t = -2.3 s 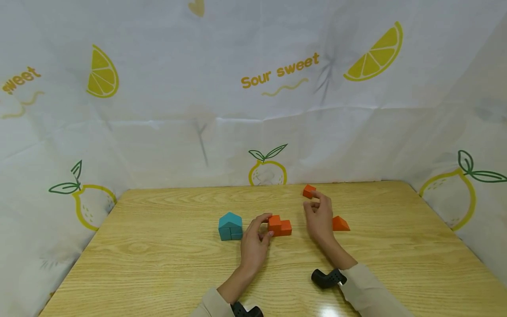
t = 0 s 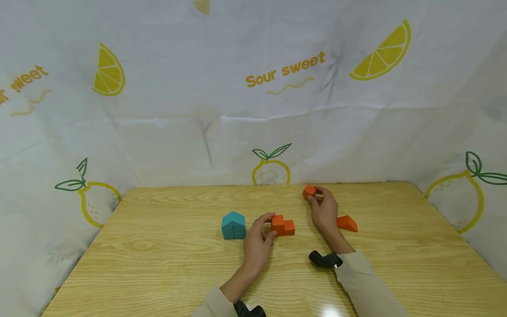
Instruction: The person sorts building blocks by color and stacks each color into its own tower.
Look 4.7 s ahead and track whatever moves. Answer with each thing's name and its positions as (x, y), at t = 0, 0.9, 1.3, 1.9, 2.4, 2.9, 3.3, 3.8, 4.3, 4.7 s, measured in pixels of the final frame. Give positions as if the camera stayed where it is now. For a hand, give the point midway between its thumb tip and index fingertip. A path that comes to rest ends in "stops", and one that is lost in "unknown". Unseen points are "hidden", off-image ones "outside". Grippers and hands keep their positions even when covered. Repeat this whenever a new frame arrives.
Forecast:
orange cube block: (309, 192) (302, 195) (298, 202) (293, 211) (290, 218) stops
right hand: (319, 191) (312, 195) (307, 203) (304, 211) (299, 217) (298, 220) stops

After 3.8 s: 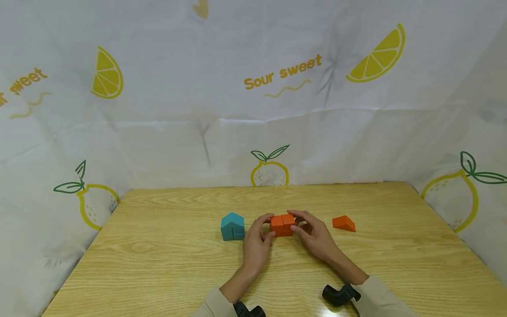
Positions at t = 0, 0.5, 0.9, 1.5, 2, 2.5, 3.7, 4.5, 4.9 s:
right hand: (296, 221) (296, 221) (296, 222) (296, 222) (296, 221) (296, 222) (341, 219) (358, 217) (356, 221)

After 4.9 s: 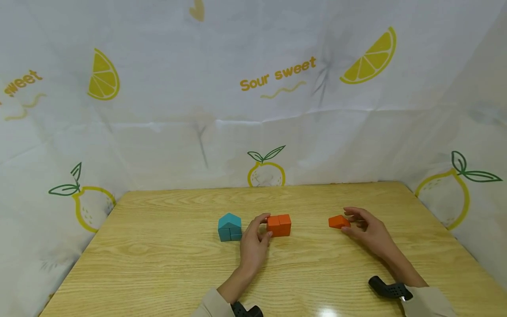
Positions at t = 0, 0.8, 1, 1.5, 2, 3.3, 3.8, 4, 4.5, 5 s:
orange triangular block: (340, 222) (338, 221) (338, 220) (325, 215) (313, 213) (285, 215) (279, 216) stops
right hand: (351, 220) (349, 223) (349, 221) (338, 217) (326, 216) (296, 216) (290, 216) stops

